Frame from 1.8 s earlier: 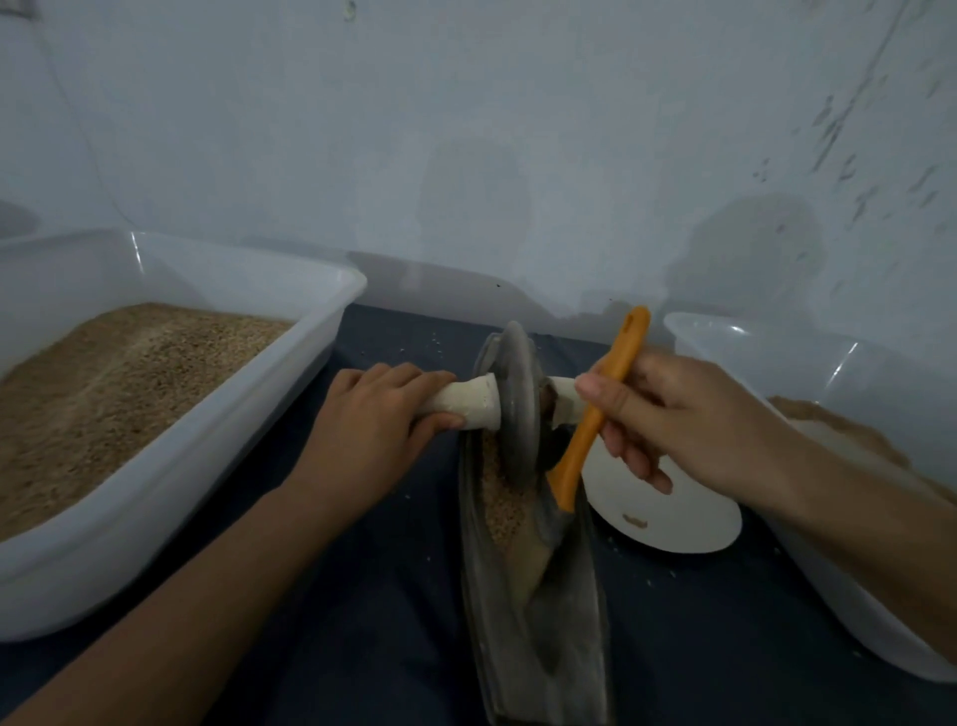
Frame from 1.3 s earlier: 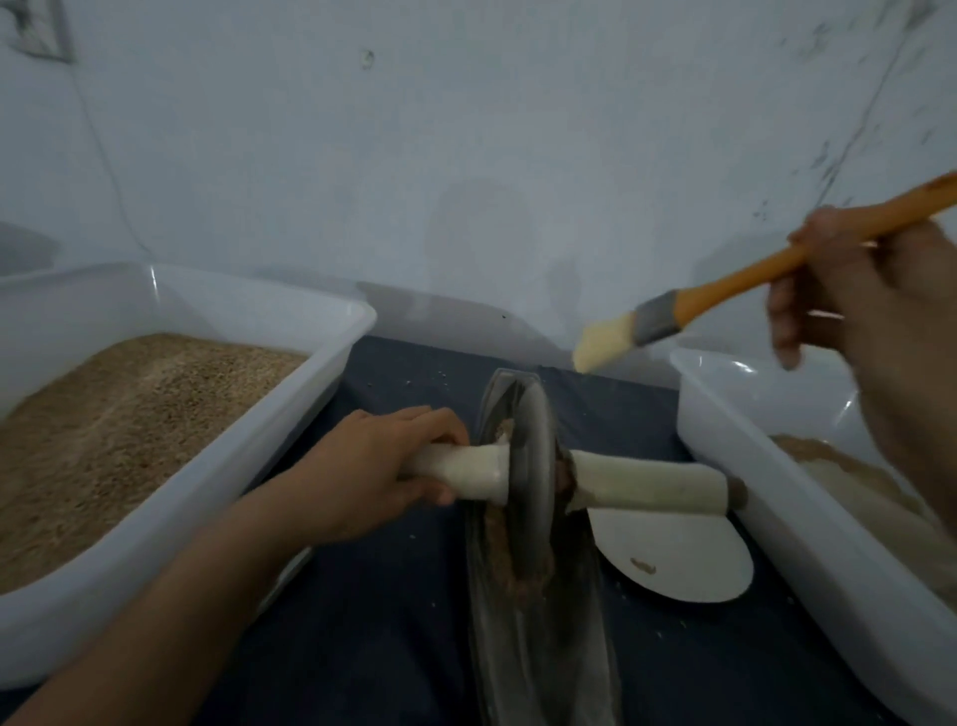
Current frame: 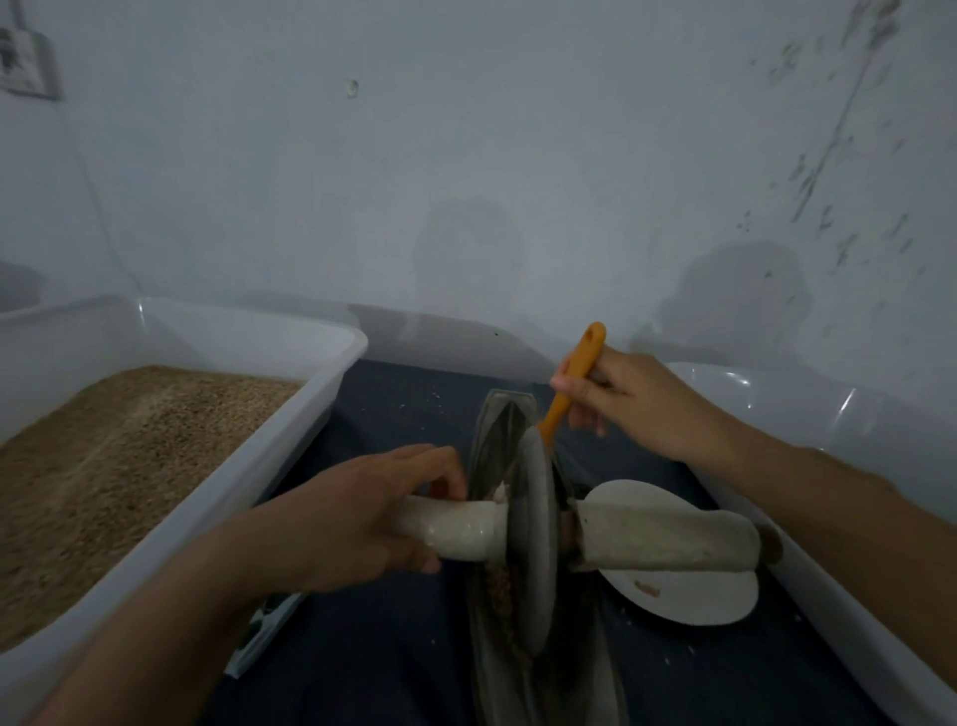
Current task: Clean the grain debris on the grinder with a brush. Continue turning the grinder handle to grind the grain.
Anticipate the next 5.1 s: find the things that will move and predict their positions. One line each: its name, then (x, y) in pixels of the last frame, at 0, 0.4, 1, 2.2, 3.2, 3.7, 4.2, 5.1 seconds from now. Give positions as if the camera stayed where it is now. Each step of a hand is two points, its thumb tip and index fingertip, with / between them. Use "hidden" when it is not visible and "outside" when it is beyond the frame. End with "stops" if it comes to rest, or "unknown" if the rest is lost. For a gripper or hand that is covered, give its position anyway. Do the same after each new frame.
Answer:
orange-handled brush: (555, 415) (789, 340) (723, 641) (723, 673) stops
metal grinding wheel with white handles: (532, 536) (534, 527) (533, 521) (540, 523) (549, 550) (543, 499) (540, 493) (530, 476)
left hand: (449, 562)/(466, 510) (454, 559)/(464, 509) (453, 551)/(466, 504) (469, 539)/(486, 485) (472, 553)/(499, 507) (479, 514)/(490, 463) (475, 501)/(480, 458) (468, 493)/(455, 453)
right hand: (552, 375)/(549, 385) (834, 297)/(795, 314) outside/(655, 685) (581, 563)/(602, 526) (604, 599)/(593, 547) (589, 522)/(575, 473) (582, 505)/(574, 454) (576, 489)/(572, 458)

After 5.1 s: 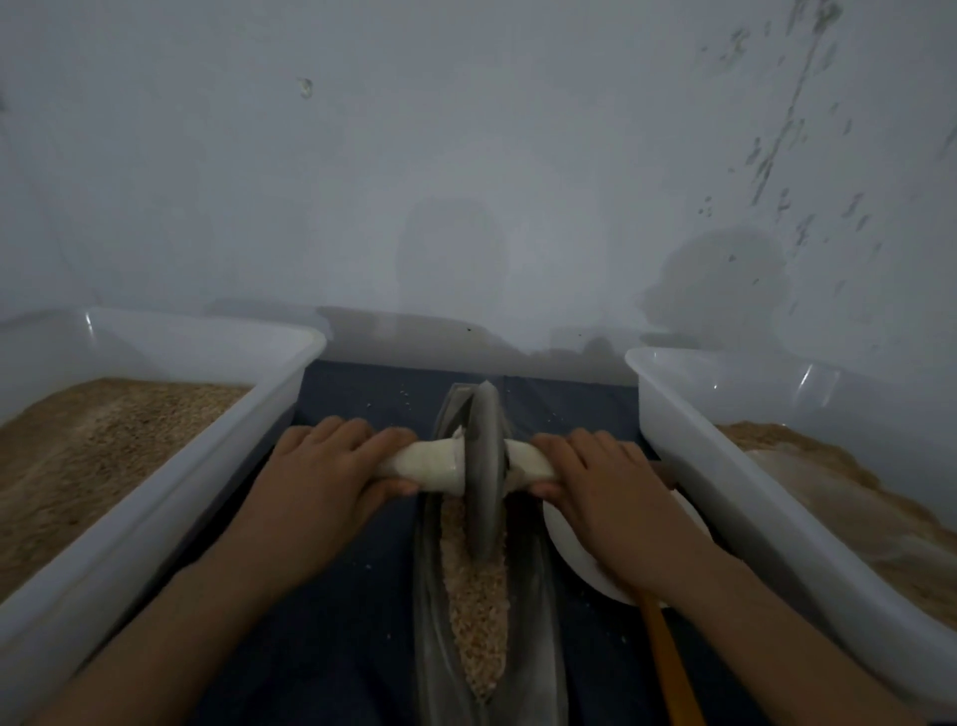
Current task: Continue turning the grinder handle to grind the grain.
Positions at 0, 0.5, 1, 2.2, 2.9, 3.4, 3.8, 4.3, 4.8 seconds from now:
metal grinding wheel with white handles: (484, 467) (489, 512) (491, 516) (483, 470) (488, 494) (501, 537) (487, 468) (498, 544) (491, 491)
left hand: (416, 487)/(409, 448) (407, 530)/(430, 499) (414, 538)/(433, 497) (411, 484)/(416, 434) (416, 504)/(429, 466) (410, 558)/(441, 511) (421, 488)/(415, 437) (406, 554)/(437, 521) (420, 507)/(430, 459)
right hand: (530, 477)/(530, 447) (543, 527)/(518, 477) (550, 542)/(520, 480) (532, 468)/(522, 432) (536, 493)/(526, 477) (555, 553)/(534, 521) (538, 475)/(527, 431) (560, 564)/(534, 530) (534, 496)/(519, 453)

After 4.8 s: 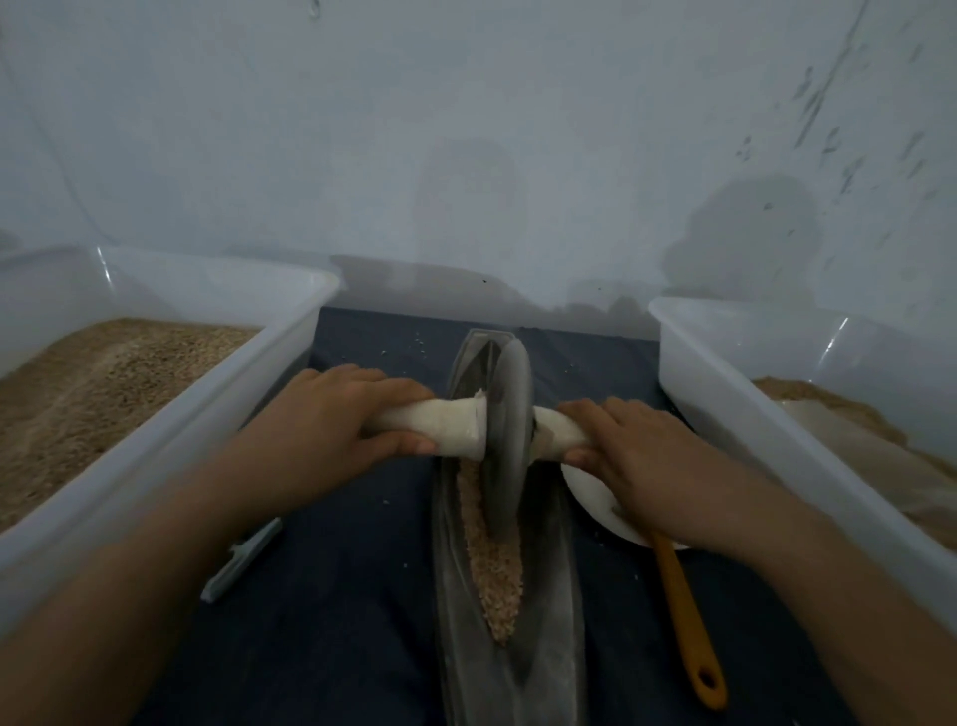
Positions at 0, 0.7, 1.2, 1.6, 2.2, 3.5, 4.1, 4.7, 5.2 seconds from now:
metal grinding wheel with white handles: (508, 431) (502, 409) (507, 434) (506, 437) (495, 396) (510, 454) (521, 473) (500, 420) (500, 433)
left hand: (437, 442)/(447, 398) (434, 422)/(438, 369) (437, 440)/(449, 401) (436, 455)/(451, 412) (428, 418)/(428, 366) (436, 469)/(454, 434) (438, 488)/(461, 448) (431, 439)/(441, 384) (432, 447)/(441, 404)
right hand: (553, 438)/(537, 396) (550, 418)/(541, 372) (558, 435)/(543, 409) (550, 446)/(537, 413) (549, 405)/(540, 363) (562, 458)/(542, 434) (576, 492)/(558, 474) (547, 425)/(535, 380) (551, 427)/(537, 401)

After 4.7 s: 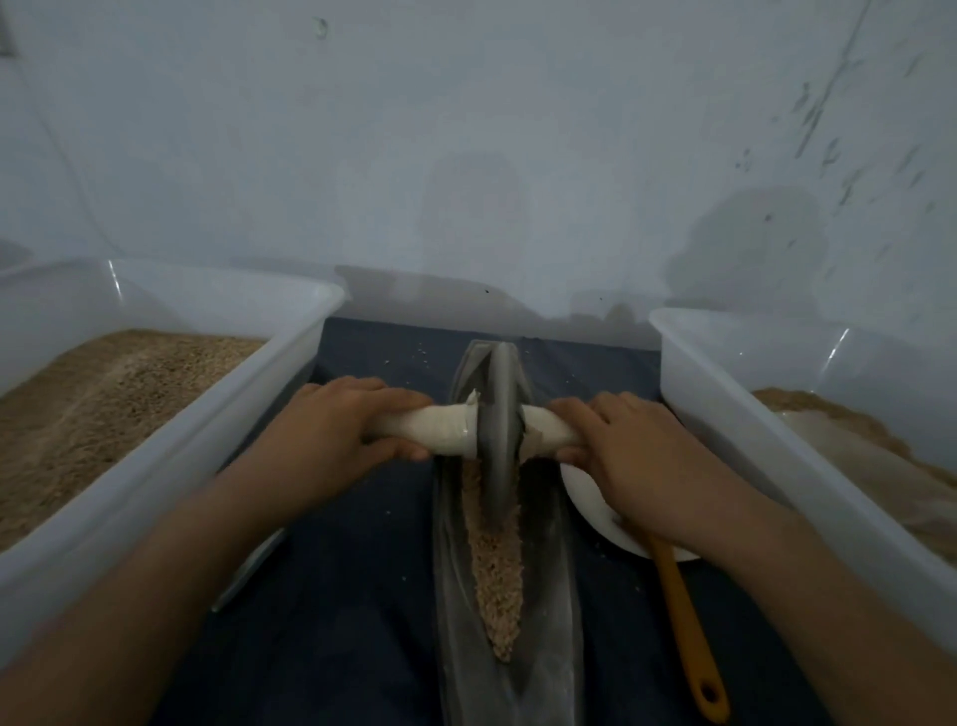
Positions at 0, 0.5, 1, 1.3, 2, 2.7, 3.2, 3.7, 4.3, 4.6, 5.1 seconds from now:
metal grinding wheel with white handles: (501, 431) (502, 444) (514, 488) (501, 436) (506, 471) (517, 492) (505, 415) (505, 461) (514, 480) (506, 452) (511, 475)
left hand: (433, 450)/(443, 396) (434, 458)/(443, 415) (425, 507)/(453, 473) (433, 448)/(444, 411) (425, 497)/(448, 468) (431, 504)/(458, 470) (436, 430)/(443, 375) (434, 477)/(448, 447) (432, 501)/(458, 466) (435, 460)/(446, 421) (437, 494)/(455, 463)
right hand: (548, 436)/(536, 391) (552, 439)/(538, 412) (570, 502)/(546, 471) (555, 433)/(536, 401) (556, 477)/(541, 458) (576, 514)/(559, 486) (554, 420)/(538, 372) (554, 458)/(531, 427) (567, 503)/(548, 470) (554, 448)/(533, 415) (564, 490)/(540, 452)

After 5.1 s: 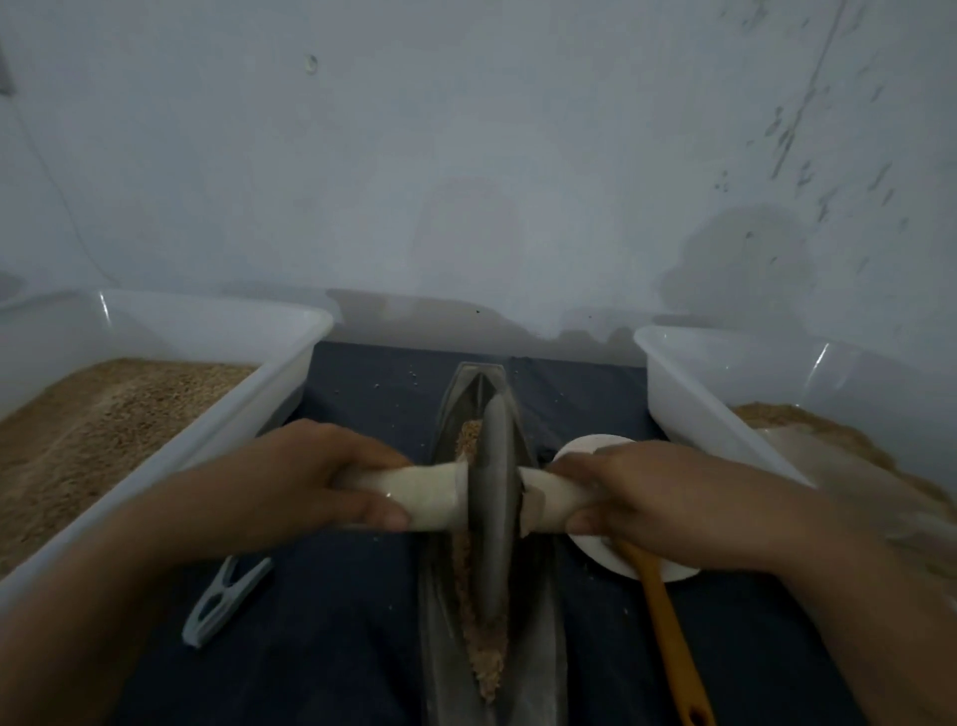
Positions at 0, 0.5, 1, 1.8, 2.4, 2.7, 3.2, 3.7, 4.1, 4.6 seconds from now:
metal grinding wheel with white handles: (495, 500) (489, 434) (505, 524) (504, 514) (487, 441) (498, 521) (490, 438) (497, 504) (495, 441) (497, 497)
left hand: (420, 522)/(439, 489) (422, 452)/(426, 396) (415, 536)/(445, 500) (417, 526)/(446, 488) (416, 460)/(428, 403) (408, 533)/(441, 504) (422, 453)/(431, 397) (418, 515)/(441, 495) (423, 454)/(435, 393) (417, 512)/(443, 486)
right hand: (549, 513)/(525, 476) (547, 435)/(526, 388) (566, 543)/(533, 502) (563, 542)/(540, 508) (533, 443)/(519, 394) (559, 538)/(531, 500) (538, 441)/(522, 391) (551, 515)/(526, 486) (538, 447)/(524, 396) (547, 507)/(521, 470)

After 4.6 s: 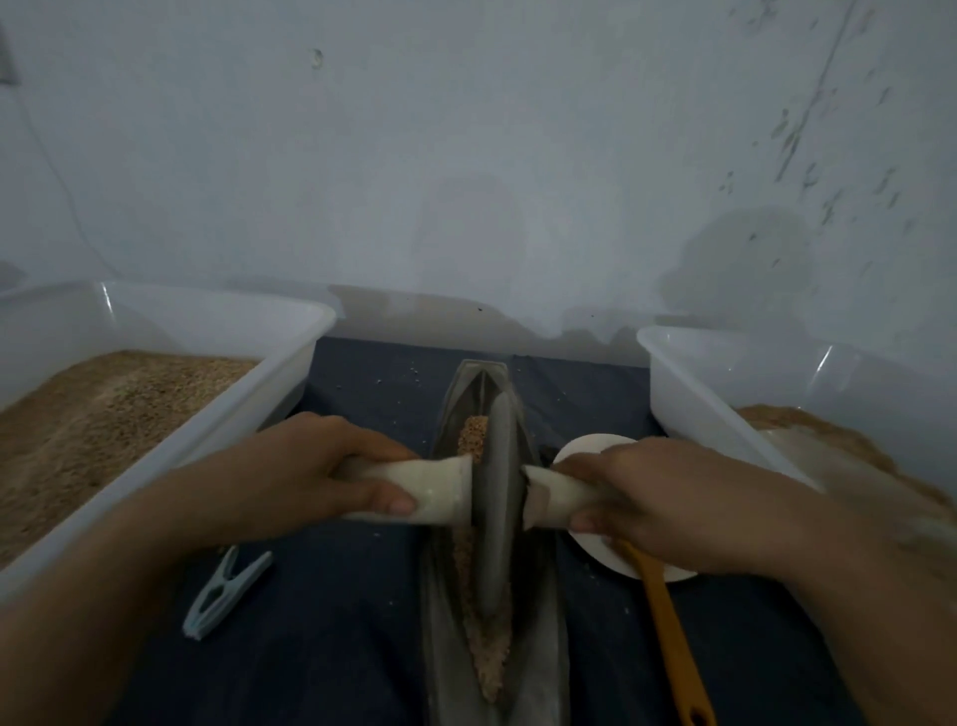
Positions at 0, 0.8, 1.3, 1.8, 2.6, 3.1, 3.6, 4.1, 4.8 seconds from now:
metal grinding wheel with white handles: (499, 494) (501, 505) (499, 463) (491, 456) (498, 484) (499, 487) (495, 438) (504, 518) (498, 474)
left hand: (420, 508)/(446, 482) (427, 516)/(453, 489) (425, 480)/(444, 420) (417, 463)/(436, 432) (423, 490)/(439, 468) (425, 504)/(447, 465) (426, 448)/(431, 397) (420, 520)/(448, 490) (426, 492)/(447, 442)
right hand: (549, 505)/(524, 467) (552, 517)/(528, 473) (541, 474)/(522, 420) (539, 452)/(517, 410) (546, 492)/(527, 460) (550, 509)/(529, 462) (547, 435)/(527, 384) (567, 547)/(531, 480) (545, 491)/(519, 438)

